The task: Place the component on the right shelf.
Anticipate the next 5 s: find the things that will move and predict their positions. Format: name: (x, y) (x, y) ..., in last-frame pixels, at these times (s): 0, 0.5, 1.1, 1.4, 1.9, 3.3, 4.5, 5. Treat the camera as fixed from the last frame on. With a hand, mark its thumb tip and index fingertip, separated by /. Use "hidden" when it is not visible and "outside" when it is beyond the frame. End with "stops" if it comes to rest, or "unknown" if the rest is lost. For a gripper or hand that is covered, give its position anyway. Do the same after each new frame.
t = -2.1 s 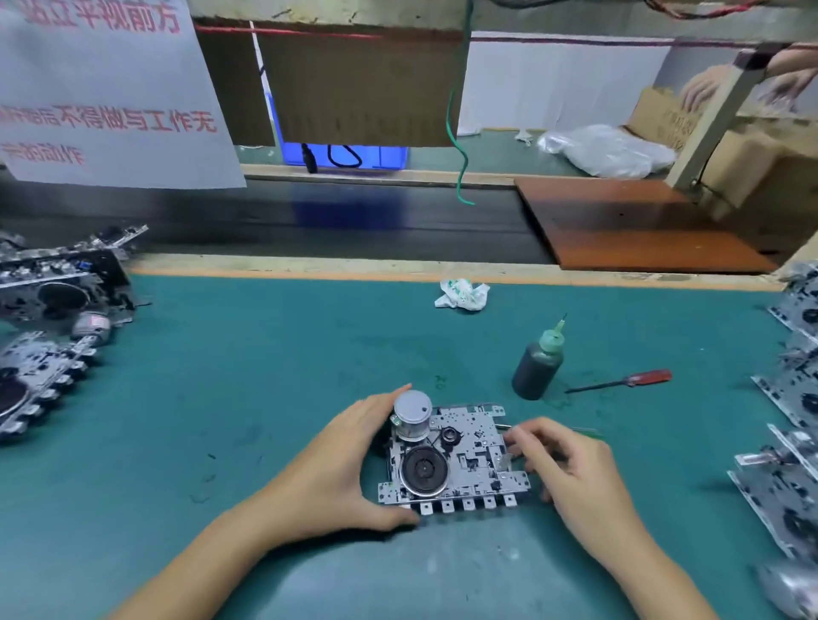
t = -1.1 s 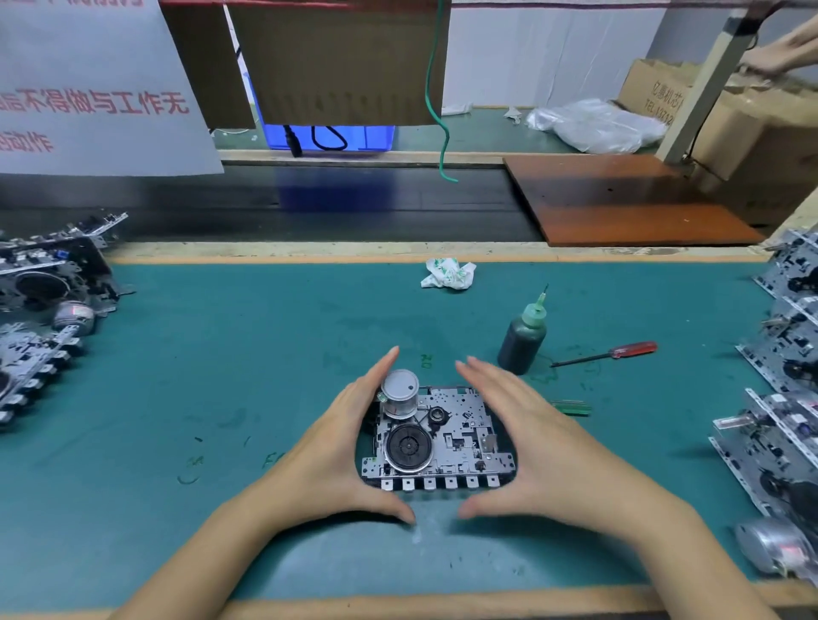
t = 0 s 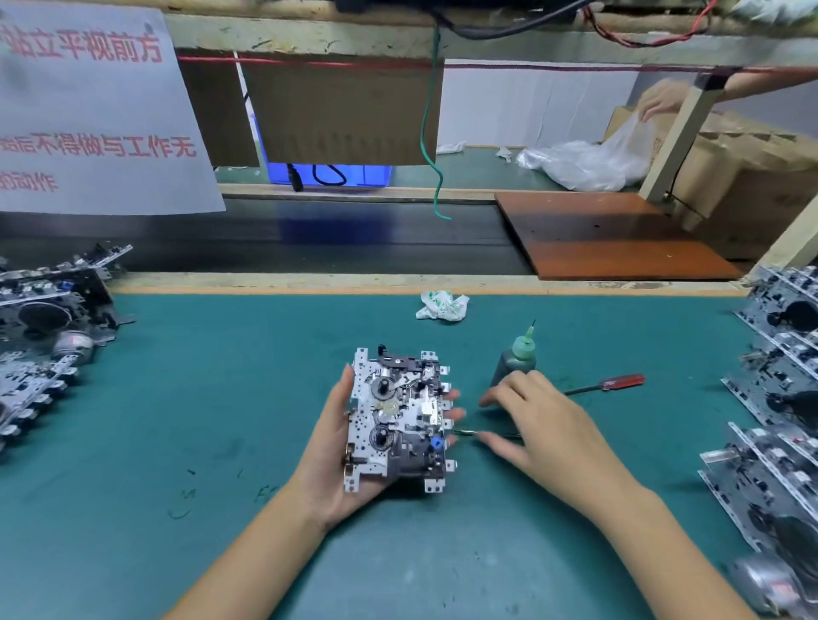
metal cassette mechanism with motor: (400, 419) (399, 423) (401, 424) (406, 425) (405, 423) (406, 433) stops
green-handled screwdriver: (501, 436) (488, 433) (489, 468) (504, 473) (500, 472) (499, 434) stops
dark lubricant bottle with green nozzle: (516, 363) (516, 363) (516, 363) (516, 363) (516, 363) (535, 382) (527, 388) (526, 368)
left hand: (373, 362)/(442, 377) (358, 363)/(433, 397) (365, 368)/(435, 397) (371, 369)/(438, 400) (361, 367)/(436, 398) (380, 381)/(442, 405) (382, 384)/(442, 409) (360, 367)/(444, 408)
right hand: (471, 430)/(479, 407) (449, 410)/(468, 444) (432, 428)/(467, 477) (434, 423)/(490, 462) (434, 420)/(491, 474) (538, 352)/(523, 370) (525, 355)/(518, 380) (502, 386)/(536, 354)

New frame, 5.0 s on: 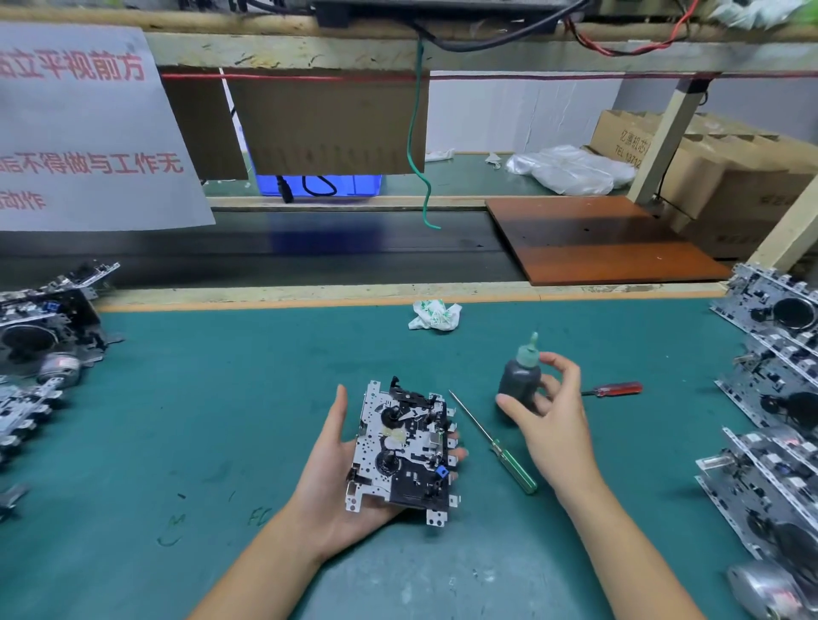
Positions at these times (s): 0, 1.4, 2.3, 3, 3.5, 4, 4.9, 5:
metal cassette mechanism with motor: (404, 449) (426, 480) (429, 484) (427, 490) (432, 490) (430, 487) (414, 496) (421, 493)
left hand: (351, 382)/(438, 420) (425, 546)/(356, 548) (419, 588)/(337, 548) (404, 551)/(331, 556) (425, 581)/(340, 562) (426, 581)/(369, 561) (389, 454)/(384, 432) (416, 468)/(434, 429)
right hand: (496, 396)/(529, 363) (454, 516)/(505, 507) (454, 533)/(510, 516) (455, 550)/(508, 524) (460, 531)/(509, 520) (461, 532)/(511, 525) (437, 530)/(445, 462) (428, 508)/(433, 460)

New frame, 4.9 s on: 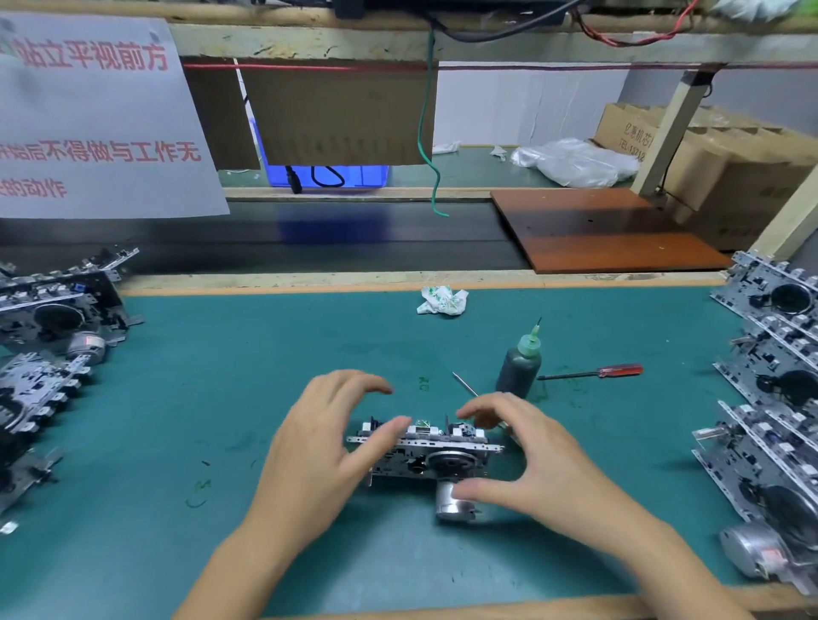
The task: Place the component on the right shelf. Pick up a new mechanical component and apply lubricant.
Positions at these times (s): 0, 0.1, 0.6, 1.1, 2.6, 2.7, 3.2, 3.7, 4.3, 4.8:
metal cassette mechanism with motor: (428, 458) (434, 455) (439, 456) (441, 456) (405, 337) (389, 309) (376, 306) (369, 307) stops
metal cassette mechanism with motor: hidden hidden hidden hidden hidden hidden outside outside (244, 401) (471, 453)
left hand: (405, 417)/(398, 402) (430, 430)/(446, 398) (434, 431)/(458, 408) (435, 427)/(462, 405) (386, 298)/(375, 272) (385, 293)/(365, 270) (360, 308)/(364, 283) (13, 471)/outside (272, 417)/(240, 415) (490, 550)/(481, 431)
right hand: (450, 489)/(456, 430) (440, 471)/(444, 428) (445, 475)/(447, 437) (446, 467)/(450, 429) (404, 292)/(429, 319) (411, 273)/(414, 304) (406, 300)/(413, 292) (90, 421)/(79, 374) (278, 386)/(270, 371) (503, 435)/(485, 434)

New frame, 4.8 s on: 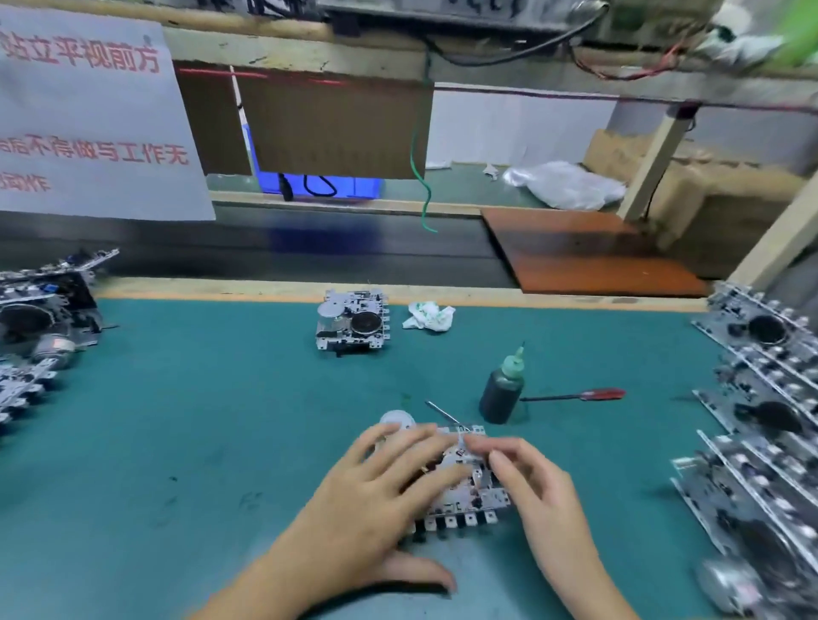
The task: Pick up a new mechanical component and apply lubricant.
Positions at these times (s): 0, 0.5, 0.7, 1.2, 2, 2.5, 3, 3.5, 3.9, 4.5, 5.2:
metal cassette mechanism with motor: (450, 478) (432, 471) (427, 469) (430, 469) (423, 477) (422, 470) (358, 406) (367, 412) (377, 421) stops
green-handled screwdriver: (454, 419) (454, 419) (454, 419) (454, 419) (454, 419) (454, 419) (466, 423) (458, 434) (462, 462) (463, 465) (470, 467)
left hand: (465, 581)/(461, 455) (421, 555)/(395, 390) (413, 535)/(402, 393) (419, 558)/(395, 389) (423, 566)/(398, 389) (414, 512)/(376, 377) (318, 351)/(407, 368) (321, 352)/(400, 383) (347, 368)/(415, 400) stops
right hand: (483, 459)/(465, 458) (498, 450)/(478, 453) (493, 454)/(475, 451) (445, 523)/(453, 419) (435, 542)/(416, 406) (437, 522)/(425, 422) (421, 414)/(439, 434) (427, 404)/(430, 429) (410, 433)/(436, 474) (417, 429)/(449, 480) (409, 423)/(465, 479)

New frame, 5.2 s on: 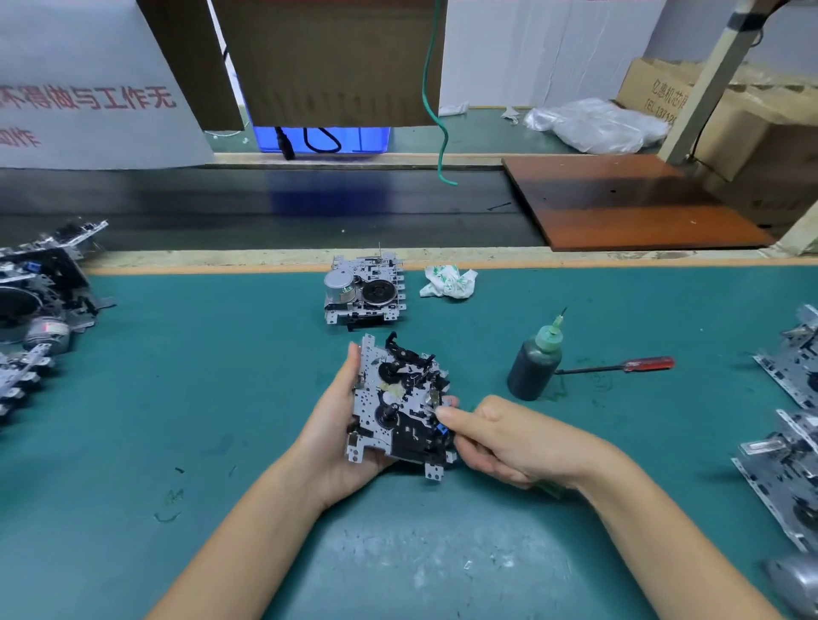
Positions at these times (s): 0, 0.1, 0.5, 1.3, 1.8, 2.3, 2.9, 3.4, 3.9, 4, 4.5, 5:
metal cassette mechanism with motor: (400, 404) (401, 400) (370, 388) (410, 424) (408, 424) (408, 423) (405, 416) (395, 446) (399, 452) (399, 453) (410, 425) (416, 444)
green-handled screwdriver: (505, 460) (499, 446) (556, 431) stops
dark lubricant bottle with green nozzle: (536, 364) (536, 364) (536, 364) (546, 347) (543, 354) (536, 359) (565, 341) (524, 368) stops
left hand: (360, 343)/(432, 375) (351, 339)/(433, 373) (293, 335)/(394, 349) (377, 365)/(449, 391) (374, 366)/(446, 391) (376, 367)/(445, 391) (355, 360)/(434, 391) (442, 503)/(421, 415) (444, 511)/(432, 455) (427, 513)/(428, 455) (428, 517)/(411, 376) (401, 522)/(418, 384)
right hand: (431, 405)/(497, 469) (439, 390)/(484, 465) (476, 362)/(484, 366) (538, 347)/(525, 329) (538, 333)/(528, 354) (523, 336)/(527, 362) (529, 330)/(557, 325) (553, 352)/(567, 352) (478, 422)/(439, 404) (491, 433)/(450, 428) (462, 473)/(463, 411) (446, 514)/(490, 472)

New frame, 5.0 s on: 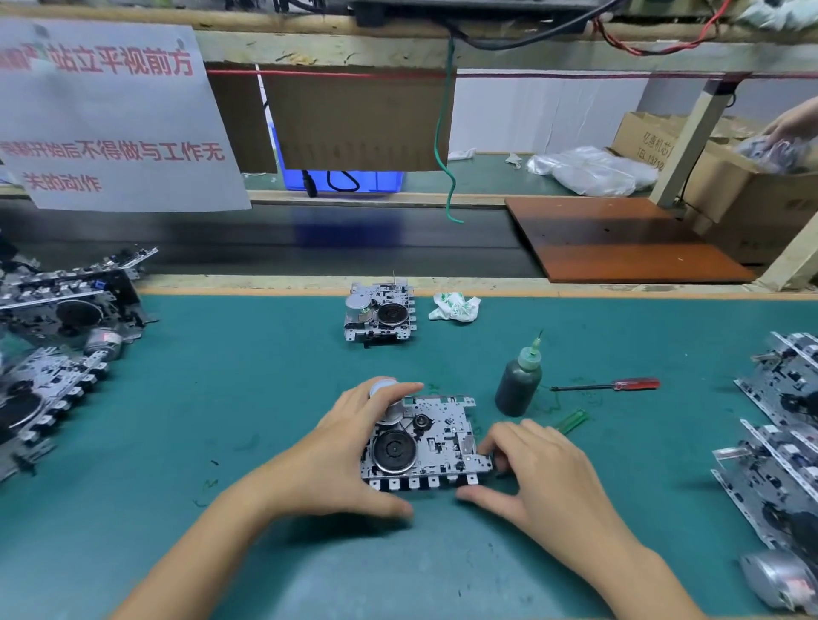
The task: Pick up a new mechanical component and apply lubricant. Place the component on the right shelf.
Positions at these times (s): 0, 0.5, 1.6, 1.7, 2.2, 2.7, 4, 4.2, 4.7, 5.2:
metal cassette mechanism with motor: (424, 442) (429, 442) (360, 400) (336, 345) (383, 276) (387, 288) stops
metal cassette mechanism with motor: (18, 456) (18, 456) (18, 456) (18, 456) (18, 456) (18, 456) (395, 418) (426, 442) (425, 461) (429, 458)
left hand: (410, 512)/(427, 389) (429, 500)/(433, 378) (336, 404)/(319, 380) (319, 352)/(292, 337) (398, 266)/(352, 251) (339, 335)/(303, 305) (367, 468)/(349, 436) (429, 511)/(401, 441) (411, 538)/(405, 389) (417, 519)/(407, 386)
right hand: (450, 507)/(489, 470) (439, 504)/(463, 429) (414, 388)/(419, 362) (401, 357)/(410, 350) (378, 374)/(383, 368) (329, 387)/(328, 377) (452, 435)/(446, 421) (480, 464)/(473, 443) (518, 460)/(535, 472) (526, 459)/(532, 472)

